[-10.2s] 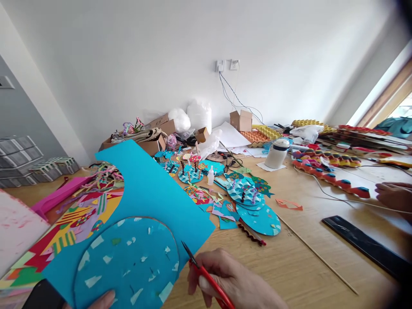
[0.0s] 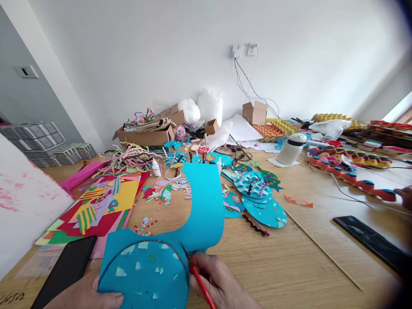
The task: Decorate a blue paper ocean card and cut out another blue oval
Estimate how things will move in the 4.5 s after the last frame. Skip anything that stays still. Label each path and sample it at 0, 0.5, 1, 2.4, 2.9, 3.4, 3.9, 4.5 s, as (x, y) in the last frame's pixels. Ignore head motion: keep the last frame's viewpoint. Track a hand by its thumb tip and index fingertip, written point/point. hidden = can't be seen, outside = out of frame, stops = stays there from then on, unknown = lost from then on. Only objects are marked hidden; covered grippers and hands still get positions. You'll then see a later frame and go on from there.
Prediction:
red-handled scissors: (197, 276) (189, 302) outside (217, 239) (241, 255) (254, 255) stops
blue patterned oval card with paper backing: (144, 276) (133, 287) (138, 291) (139, 257) (129, 251) (155, 236) (178, 222) (185, 210)
plain blue paper sheet with curved cutouts: (205, 206) (216, 213) (233, 232) (196, 216) stops
left hand: (123, 288)/(136, 257) (110, 299)/(135, 272) (113, 298)/(144, 275) (129, 258)/(128, 232) (120, 266)/(96, 241) unknown
right hand: (188, 275)/(197, 285) (181, 285)/(191, 303) (185, 284)/(190, 304) (217, 240)/(216, 241) (241, 253)/(240, 262) (210, 220)/(212, 214) (210, 215)/(213, 211) (206, 213)/(208, 205)

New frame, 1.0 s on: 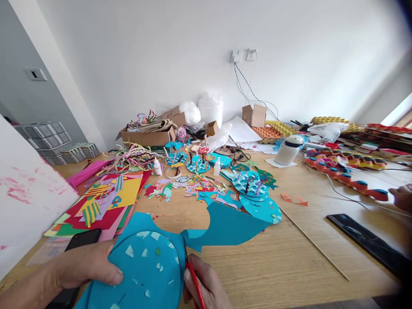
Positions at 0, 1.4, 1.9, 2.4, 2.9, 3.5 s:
red-handled scissors: (192, 276) (214, 229) (236, 246) (246, 243) stops
blue patterned oval card with paper backing: (142, 271) (141, 247) (131, 243) (156, 230) (178, 217) (185, 206)
plain blue paper sheet with curved cutouts: (229, 225) (195, 211) stops
left hand: (121, 275)/(147, 259) (133, 245)/(131, 225) (123, 256)/(100, 233) unknown
right hand: (184, 265)/(188, 285) (214, 234)/(213, 235) (237, 247)/(236, 255) (208, 215)/(210, 209) (208, 210)/(211, 208) (205, 208)/(207, 202)

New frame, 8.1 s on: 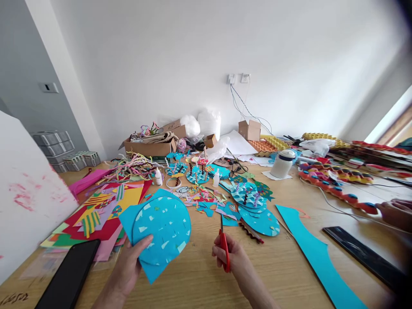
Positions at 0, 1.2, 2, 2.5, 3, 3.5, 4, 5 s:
red-handled scissors: (223, 245) (213, 212) (213, 214) (213, 214) (206, 222) (213, 230) (213, 236) (208, 237)
blue patterned oval card with paper backing: (161, 230) (187, 204) (181, 215) (179, 214) (175, 224) (172, 219) (165, 216) (176, 225)
left hand: (154, 232)/(145, 217) (133, 204)/(139, 201) (159, 194)/(166, 189) (171, 208)/(172, 198) (165, 215)/(170, 203) (163, 213)/(163, 205) (152, 214)/(156, 212) (165, 220)/(169, 218)
right hand: (211, 246)/(216, 247) (202, 209)/(206, 209) (202, 213)/(206, 212) (200, 211)/(204, 210) (199, 221)/(203, 218) (211, 223)/(208, 216) (214, 229)/(213, 226) (207, 229)/(206, 227)

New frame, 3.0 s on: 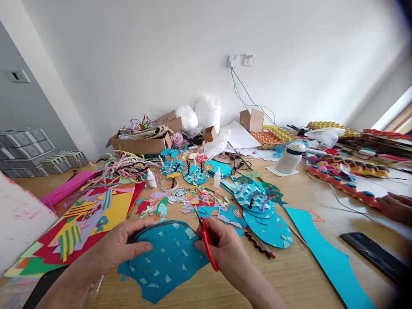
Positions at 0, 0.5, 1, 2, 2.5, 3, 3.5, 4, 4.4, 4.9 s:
red-handled scissors: (206, 239) (216, 252) (216, 260) (210, 260) (208, 261) (208, 263) (209, 265) (208, 267) stops
blue patterned oval card with paper backing: (165, 255) (160, 249) (152, 245) (167, 255) (167, 257) (167, 258) (166, 260) (166, 262) stops
left hand: (150, 244)/(159, 222) (147, 242)/(148, 229) (133, 245)/(138, 240) (152, 249)/(158, 246) (153, 249)/(158, 251) (152, 249)/(156, 251) (152, 252)/(156, 252) (152, 254)/(158, 251) stops
right hand: (197, 245)/(202, 242) (213, 252)/(208, 241) (217, 263)/(216, 257) (208, 263)/(207, 257) (205, 264)/(207, 261) (205, 264)/(211, 266) (207, 266)/(213, 273) (206, 267)/(211, 270) (208, 271)/(211, 269) (206, 273)/(210, 271)

